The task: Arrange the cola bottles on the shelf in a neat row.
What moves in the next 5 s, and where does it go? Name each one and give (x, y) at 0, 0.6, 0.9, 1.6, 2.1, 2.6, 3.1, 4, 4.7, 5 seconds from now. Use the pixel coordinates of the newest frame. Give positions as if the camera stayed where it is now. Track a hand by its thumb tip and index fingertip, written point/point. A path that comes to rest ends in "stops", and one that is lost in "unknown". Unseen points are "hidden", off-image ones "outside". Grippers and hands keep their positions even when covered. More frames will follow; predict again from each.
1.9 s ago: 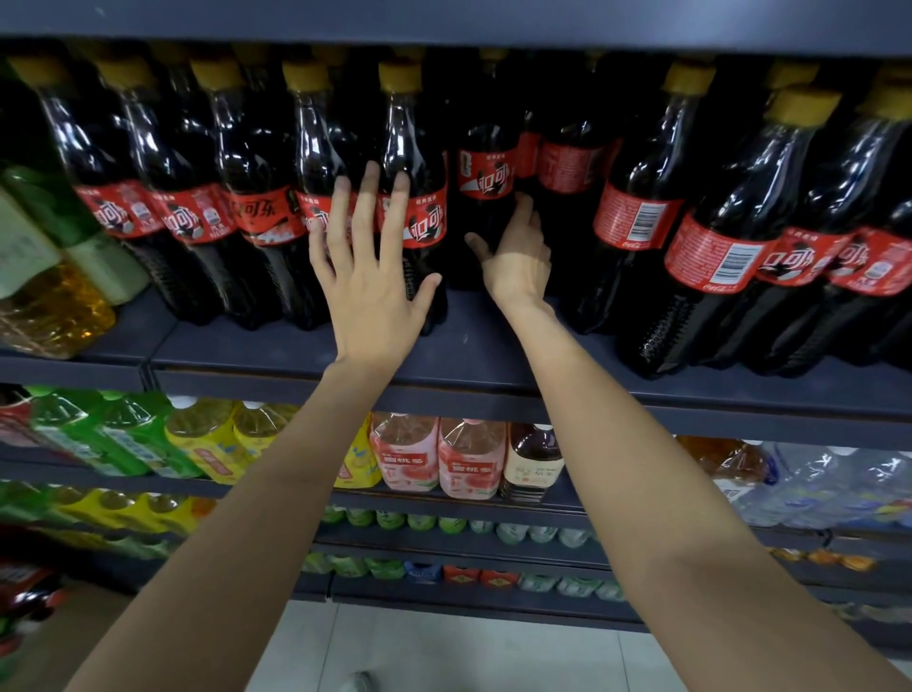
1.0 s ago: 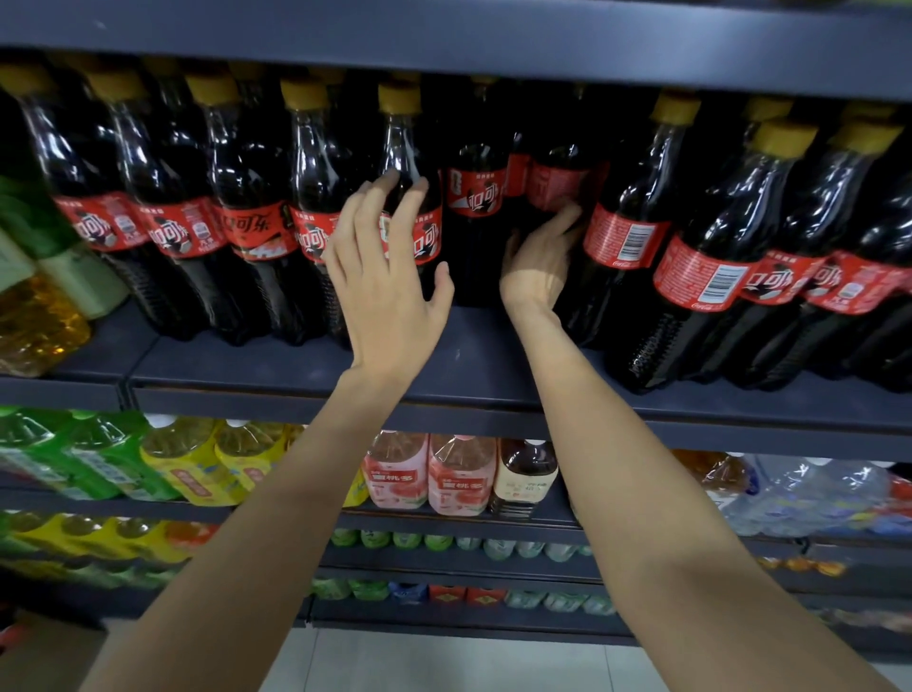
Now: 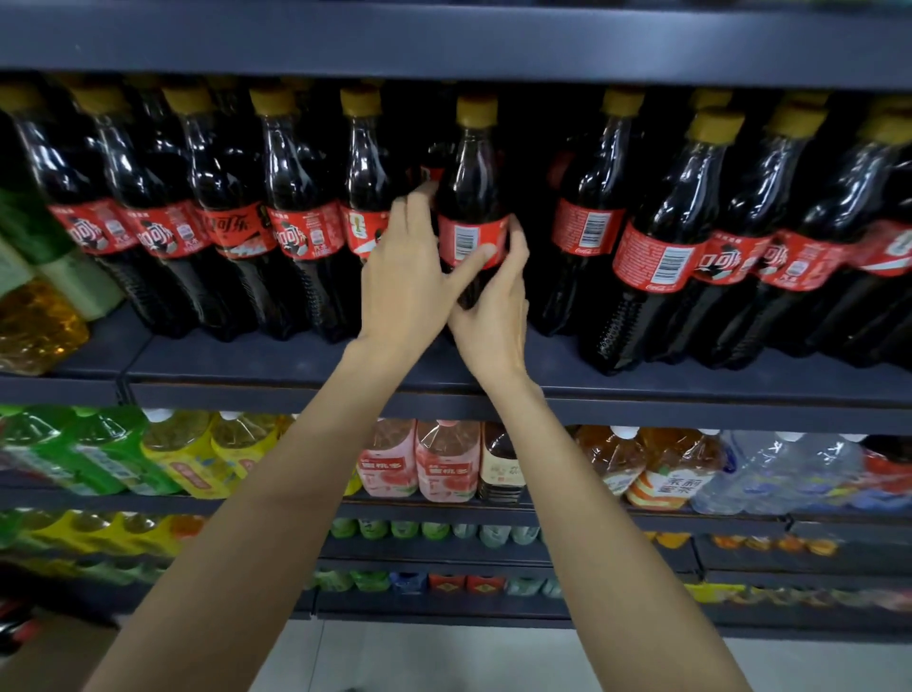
cola bottle with yellow cap: (472, 240) (448, 234) (445, 230) stops
cola bottle with yellow cap: (435, 171) (435, 171) (435, 171) (435, 171) (490, 181) (478, 175) hidden hidden hidden hidden
cola bottle with yellow cap: (587, 227) (587, 227) (587, 227) (587, 227) (587, 227) (587, 227) (587, 227) (527, 201) (511, 166) (509, 165)
cola bottle with yellow cap: (656, 260) (656, 260) (656, 260) (656, 260) (656, 260) (656, 260) (656, 260) (652, 261) (631, 247) (631, 247)
left hand: (488, 239)/(432, 189) (471, 224)/(407, 134) (467, 242)/(414, 145) (469, 243)/(426, 151) (466, 246)/(426, 155) (468, 247)/(427, 155) (463, 245)/(428, 159) (545, 244)/(495, 185) (504, 223)/(500, 159) (514, 238)/(513, 177)
right hand: (439, 283)/(506, 218) (431, 309)/(475, 274) (439, 309)/(475, 265) (473, 230)/(496, 206) (475, 196)/(491, 134) (443, 187)/(481, 127) (489, 245)/(490, 183) (602, 324)/(689, 272) (596, 313)/(671, 247) (594, 314)/(667, 250)

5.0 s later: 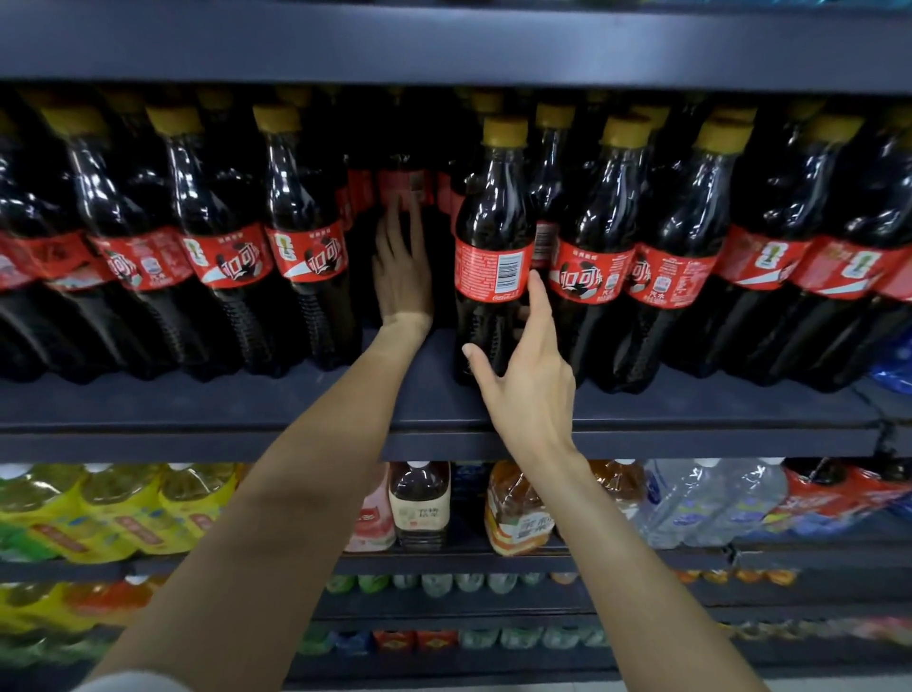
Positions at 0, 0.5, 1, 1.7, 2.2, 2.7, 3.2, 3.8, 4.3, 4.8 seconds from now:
cola bottle with yellow cap: (493, 268) (463, 257) (385, 212) (386, 212) (365, 200) (365, 200) (365, 200) hidden hidden hidden
cola bottle with yellow cap: (590, 271) (590, 271) (590, 271) (590, 271) (590, 271) (588, 268) (581, 273) (489, 269) (467, 253) (456, 226)
cola bottle with yellow cap: (463, 208) (463, 208) (463, 208) (463, 208) (463, 208) (480, 220) (405, 236) (397, 242) (393, 255) (376, 255)
left hand: (420, 265)/(407, 203) (399, 307)/(404, 268) (336, 290)/(228, 212) (326, 294)/(256, 222) (367, 279)/(329, 218) (495, 279)/(446, 205) (432, 286)/(363, 236) (428, 306)/(371, 231) (415, 297)/(346, 248) (414, 304)/(363, 245)
right hand: (473, 340)/(539, 271) (449, 330)/(506, 260) (390, 273)/(430, 230) (383, 277)/(432, 232) (433, 275)/(460, 234) (542, 325)/(593, 295) (538, 322)/(630, 273) (467, 328)/(536, 267) (449, 311)/(513, 245) (436, 282)/(494, 219)

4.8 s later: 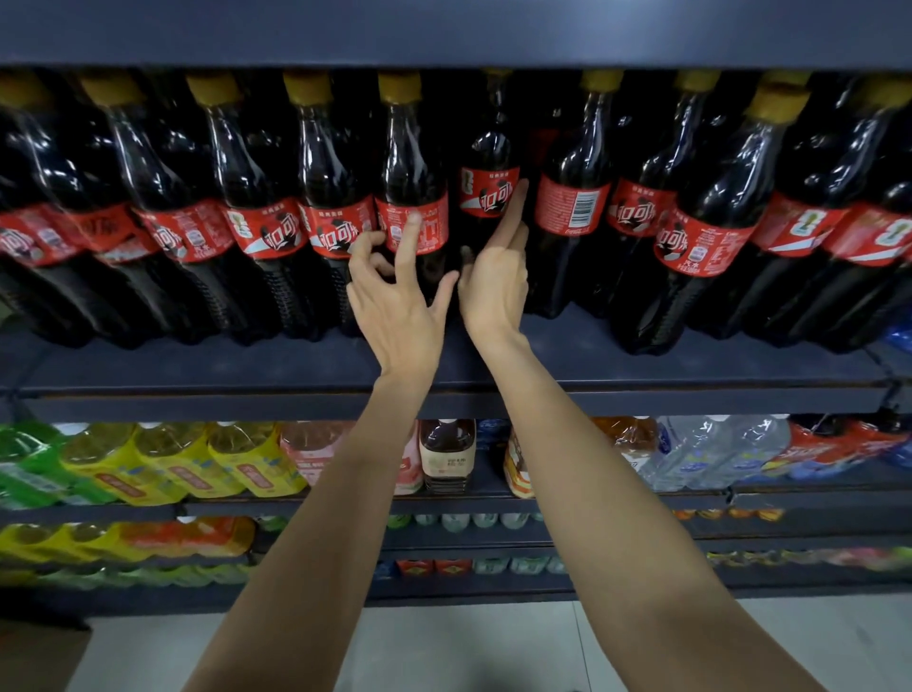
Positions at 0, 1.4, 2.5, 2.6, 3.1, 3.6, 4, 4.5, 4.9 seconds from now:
cola bottle with yellow cap: (489, 190) (478, 171) (479, 171) (479, 171) (479, 171) (479, 171) hidden hidden hidden
cola bottle with yellow cap: (570, 207) (570, 207) (570, 207) (570, 207) (569, 207) (524, 222) (477, 216) stops
left hand: (447, 270)/(401, 214) (432, 306)/(386, 257) (379, 302)/(313, 249) (375, 301)/(309, 254) (614, 226)/(526, 189) (513, 255)/(488, 202) (448, 213)/(373, 153) (434, 216)/(365, 150) (432, 156)/(363, 146)
right hand: (466, 246)/(527, 182) (480, 248)/(480, 186) (399, 270)/(449, 201) (398, 269)/(447, 199) (567, 308)/(598, 242) (497, 297)/(548, 234) (466, 295)/(509, 240) (458, 293)/(510, 241) (455, 299)/(511, 243)

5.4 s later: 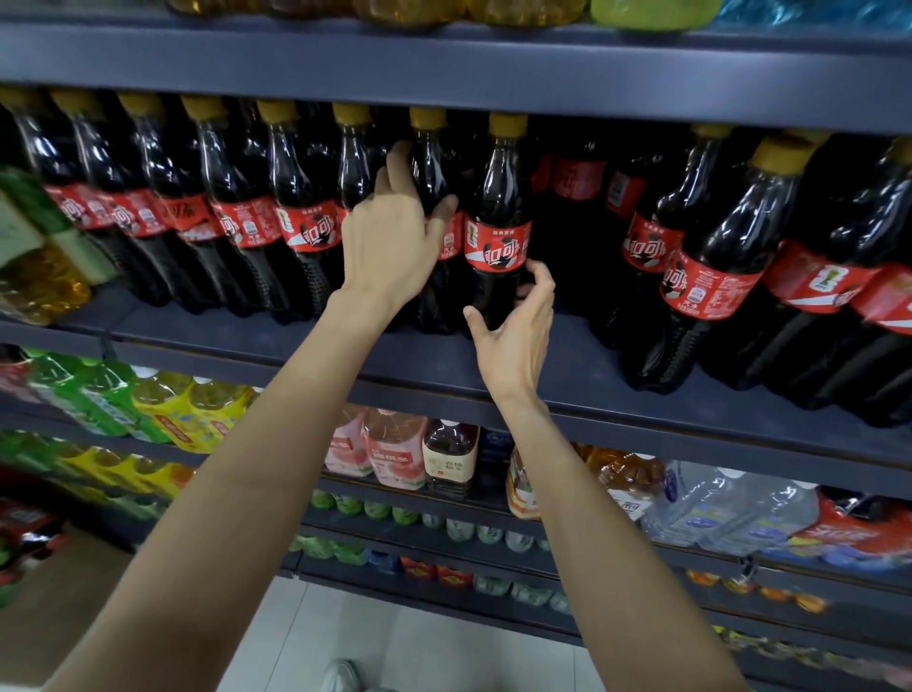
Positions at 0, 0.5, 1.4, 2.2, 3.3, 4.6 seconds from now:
cola bottle with yellow cap: (705, 285) (705, 285) (705, 285) (655, 269) (559, 249) (561, 250)
cola bottle with yellow cap: (651, 244) (651, 244) (649, 243) (570, 208) hidden hidden
left hand: (445, 184)/(386, 137) (444, 192)/(388, 132) (655, 287)/(621, 204) (578, 236)/(542, 183) (529, 260)/(465, 191) (512, 297)/(417, 264)
right hand: (468, 310)/(526, 266) (468, 311)/(527, 265) (649, 337)/(747, 295) (615, 321)/(699, 273) (533, 308)/(595, 252) (537, 318)/(595, 255)

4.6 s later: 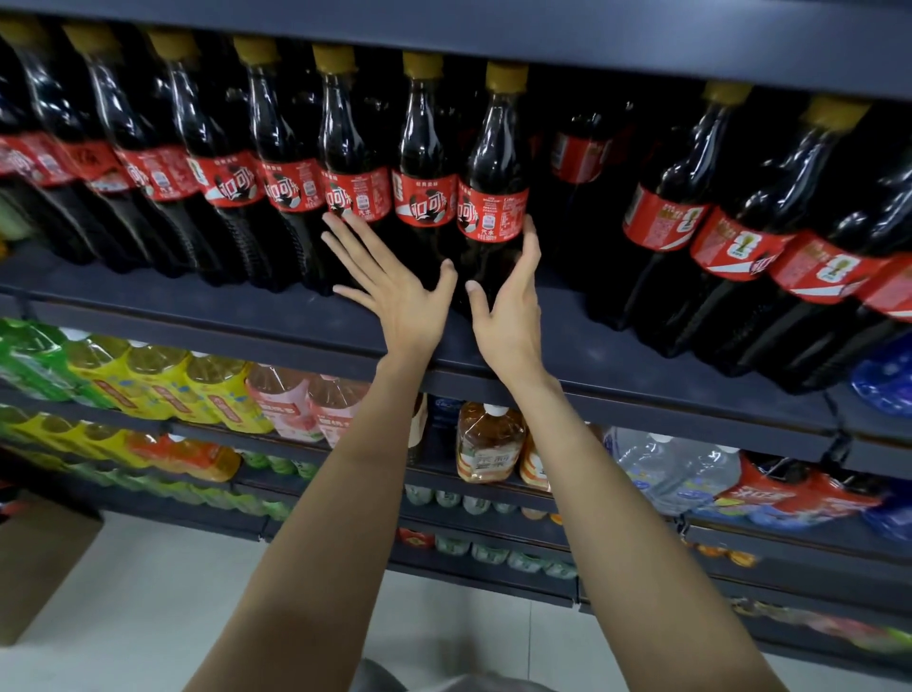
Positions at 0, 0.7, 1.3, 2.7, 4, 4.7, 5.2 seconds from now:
cola bottle with yellow cap: (664, 220) (664, 220) (637, 216) (597, 173) hidden hidden hidden
cola bottle with yellow cap: (738, 247) (738, 247) (733, 248) (548, 222) (570, 218) stops
cola bottle with yellow cap: (824, 268) (824, 268) (824, 268) (824, 268) (824, 268) (820, 268) (760, 260)
cola bottle with yellow cap: hidden hidden hidden (754, 207) (754, 207) (718, 212) (644, 197)
left hand: (448, 260)/(347, 224) (505, 269)/(473, 212) (641, 263)/(595, 176) (569, 278)/(502, 210) (574, 283)/(561, 234) (722, 263)/(679, 182) (660, 242)/(607, 177)
right hand: (470, 282)/(529, 218) (489, 278)/(545, 219) (654, 302)/(741, 272) (588, 196)/(569, 199) (620, 303)/(642, 253) (722, 319)/(850, 285) (698, 308)/(804, 271)

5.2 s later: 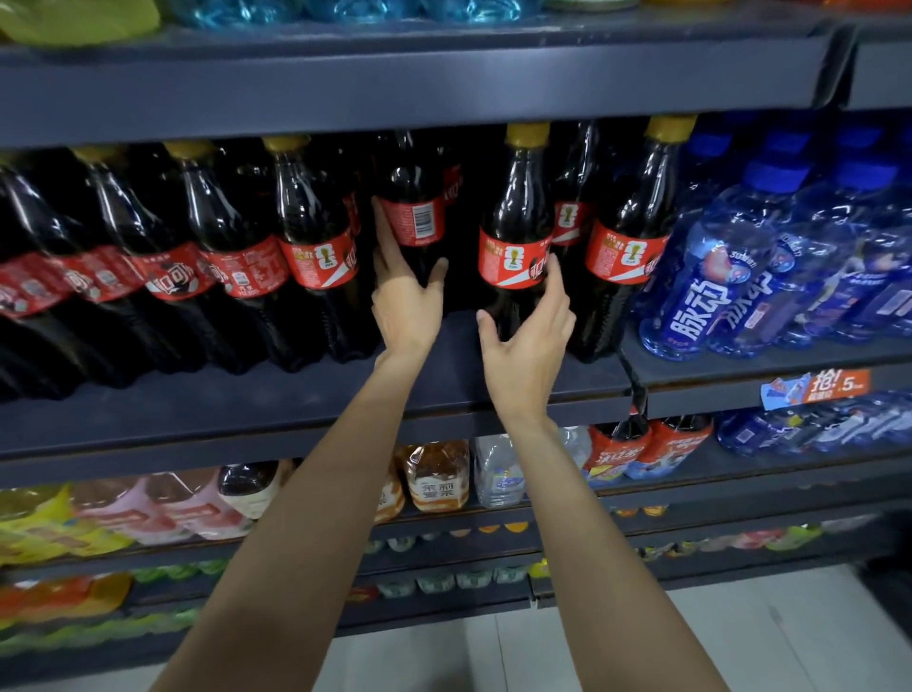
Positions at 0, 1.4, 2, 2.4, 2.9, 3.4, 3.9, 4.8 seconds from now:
cola bottle with yellow cap: (513, 258) (537, 251) (538, 253) (539, 253) (539, 256) (427, 249) (405, 194) (400, 190)
cola bottle with yellow cap: (412, 220) (391, 170) (390, 169) (378, 163) (377, 168) hidden hidden hidden
left hand: (442, 257)/(372, 208) (470, 248)/(443, 213) (435, 287)/(432, 243) (420, 285)/(416, 235) (441, 274)/(431, 241) (356, 298)/(286, 248) (358, 302)/(294, 249) (356, 307)/(298, 270)
right hand: (485, 311)/(554, 259) (506, 306)/(581, 257) (508, 306)/(582, 260) (507, 307)/(582, 260) (506, 309)/(582, 261) (411, 308)/(468, 245) (398, 251)/(447, 197) (451, 253)/(523, 220)

